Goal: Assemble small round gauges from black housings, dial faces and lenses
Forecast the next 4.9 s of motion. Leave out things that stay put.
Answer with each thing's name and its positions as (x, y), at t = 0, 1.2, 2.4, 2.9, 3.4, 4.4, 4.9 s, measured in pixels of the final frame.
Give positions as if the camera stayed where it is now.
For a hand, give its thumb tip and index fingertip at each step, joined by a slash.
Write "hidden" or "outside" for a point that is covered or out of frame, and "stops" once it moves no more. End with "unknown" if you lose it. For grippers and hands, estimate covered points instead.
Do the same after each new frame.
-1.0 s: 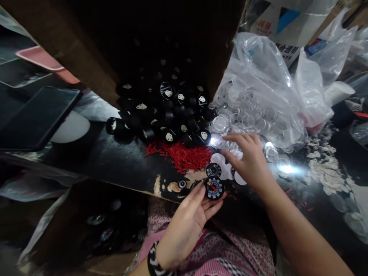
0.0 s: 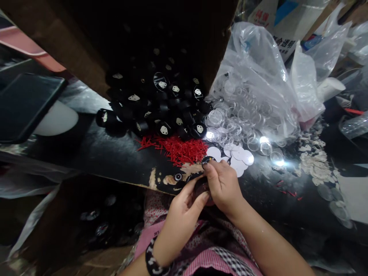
black round gauge housing: (104, 118) (104, 118) (104, 118) (109, 119) (155, 163) (197, 174) (203, 182)
black printed dial face: (208, 162) (208, 162) (208, 162) (208, 162) (208, 162) (205, 177) (206, 183)
left hand: (207, 192)/(207, 176) (186, 180)/(192, 169) (232, 171)/(233, 154) (107, 130)/(100, 122) (156, 166)/(148, 144) (193, 174)/(197, 165) (204, 184)/(205, 169)
right hand: (205, 165)/(207, 182) (239, 173)/(240, 175) (261, 106)/(264, 102) (248, 132)/(244, 123) (197, 197)/(188, 171) (216, 171)/(207, 165) (211, 176)/(212, 173)

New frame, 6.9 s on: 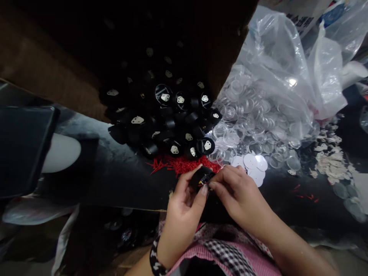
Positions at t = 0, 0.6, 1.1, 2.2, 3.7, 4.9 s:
black round gauge housing: (201, 179) (257, 167) (256, 178) (242, 223) hidden hidden
black round gauge housing: hidden hidden hidden hidden (213, 202) (231, 203)
black printed dial face: (204, 180) (258, 167) (256, 178) hidden hidden hidden
red gauge needle: (208, 184) (238, 180) (256, 178) hidden hidden hidden
left hand: (205, 186)/(202, 171) (258, 175)/(247, 159) (257, 179)/(247, 169) (252, 221)/(244, 196) (202, 196)/(212, 190) (227, 202)/(226, 186)
right hand: (213, 182)/(214, 190) (268, 171)/(263, 170) (278, 149)/(271, 142) (246, 199)/(246, 211) (242, 167)/(241, 154) (239, 196)/(236, 198)

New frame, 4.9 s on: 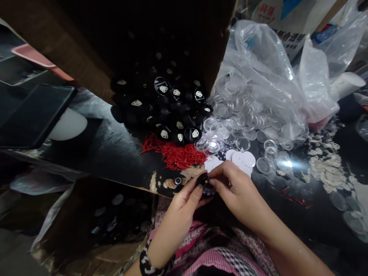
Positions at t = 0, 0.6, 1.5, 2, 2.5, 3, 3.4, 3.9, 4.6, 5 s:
black round gauge housing: (205, 186) (205, 189) (183, 180) (185, 182) (199, 175) (201, 180) (202, 180) (204, 175) (207, 178) (201, 180)
black printed dial face: (208, 188) (206, 191) (184, 179) (186, 182) (200, 175) (203, 181) (204, 182) (205, 175) (207, 178) (201, 180)
clear round lens: hidden hidden hidden hidden hidden hidden hidden hidden (243, 137) (208, 173)
left hand: (201, 184)/(205, 171) (207, 191)/(208, 177) (182, 179)/(182, 169) (183, 184)/(184, 172) (201, 178)/(200, 165) (204, 185)/(202, 172) (202, 186)/(203, 172) (204, 178)/(207, 171) (198, 174)/(208, 172) (192, 170)/(200, 164)
right hand: (214, 180)/(210, 180) (211, 186)/(209, 178) (202, 168)/(204, 170) (204, 177)/(208, 180) (209, 179)/(207, 183) (211, 184)/(212, 190) (210, 188)/(215, 196) (209, 179)/(209, 179) (243, 142)/(238, 135) (216, 175)/(209, 165)

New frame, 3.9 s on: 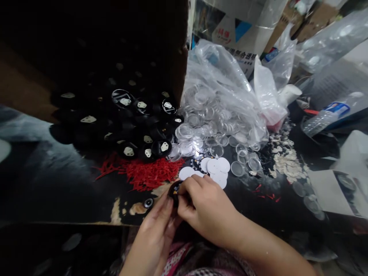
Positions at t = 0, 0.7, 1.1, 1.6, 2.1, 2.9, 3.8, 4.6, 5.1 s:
black round gauge housing: (177, 192) (180, 195) (173, 198) (176, 203) (136, 231) hidden hidden hidden hidden
black round gauge housing: (128, 151) (128, 151) (128, 151) (128, 151) (128, 151) (105, 153) (156, 196) (168, 211) (141, 205)
black printed dial face: (177, 192) (180, 195) (173, 198) (177, 205) hidden hidden hidden hidden hidden
black printed dial face: hidden hidden hidden hidden hidden hidden (185, 194) (171, 213) (144, 204)
clear round lens: hidden (215, 146) (179, 190) (177, 203) hidden hidden hidden hidden hidden
left hand: (175, 196)/(180, 187) (169, 193)/(181, 187) (162, 190)/(172, 181) (176, 202)/(177, 182) (125, 240)/(131, 215) (106, 160)/(95, 152) (145, 198)/(156, 181) (167, 214)/(170, 196) (138, 203)/(143, 191)
right hand: (182, 195)/(182, 196) (216, 150)/(210, 144) (188, 190)/(180, 180) (179, 189)/(177, 189) (162, 195)/(162, 203) (195, 187)/(194, 167) (188, 190)/(183, 182) (183, 208)/(175, 199) (170, 185)/(174, 187)

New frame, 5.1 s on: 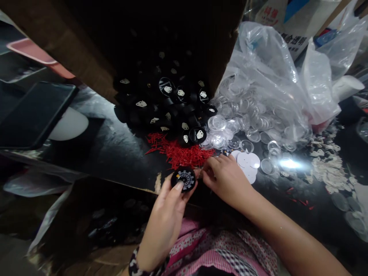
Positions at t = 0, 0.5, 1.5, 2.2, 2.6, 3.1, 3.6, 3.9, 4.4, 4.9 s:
black round gauge housing: (183, 180) (195, 173) (202, 177) (211, 179) (207, 177) (209, 187) (125, 234) hidden hidden hidden
black round gauge housing: (186, 139) (186, 139) (186, 139) (186, 139) (186, 139) (186, 139) (186, 139) (186, 139) (170, 136) (196, 178)
black printed dial face: (185, 180) (196, 173) (203, 178) (209, 179) (206, 177) hidden hidden hidden hidden hidden
red gauge needle: hidden (196, 178) (204, 178) (209, 178) (206, 176) hidden hidden hidden hidden hidden
clear round lens: hidden hidden hidden (247, 146) (251, 148) (209, 185) hidden hidden hidden hidden
left hand: (181, 178)/(183, 169) (193, 175)/(190, 162) (204, 185)/(202, 168) (200, 176)/(203, 168) (198, 174)/(208, 171) (213, 191)/(211, 171) (123, 238)/(129, 215) (180, 150)/(171, 137) (170, 135)/(166, 129) (186, 177)/(192, 171)
right hand: (203, 169)/(206, 172) (205, 178)/(204, 182) (211, 180)/(209, 178) (244, 148)/(248, 144) (251, 152)/(246, 143) (211, 166)/(214, 179) (204, 183)/(199, 185) (201, 200)/(195, 203) (218, 173)/(216, 159) (226, 167)/(222, 158)

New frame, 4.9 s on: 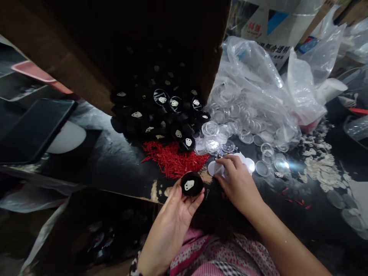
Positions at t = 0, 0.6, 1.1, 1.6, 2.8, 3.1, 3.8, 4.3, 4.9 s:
black round gauge housing: (191, 184) (190, 183) (204, 187) (207, 192) (186, 182) (181, 180) (179, 178) (195, 177) (193, 190)
black printed dial face: (219, 169) (214, 185) (207, 189) (209, 194) (187, 182) (182, 180) (180, 178) (197, 177) hidden
left hand: (182, 184)/(188, 177) (183, 182)/(188, 171) (199, 190)/(202, 177) (202, 192)/(207, 180) unknown
right hand: (221, 172)/(217, 163) (216, 182)/(214, 174) (213, 182)/(212, 179) (215, 183)/(213, 184) (198, 167)/(199, 168) (197, 176)/(197, 175) (199, 176)/(201, 178) (204, 181)/(203, 185) (205, 193)/(205, 202)

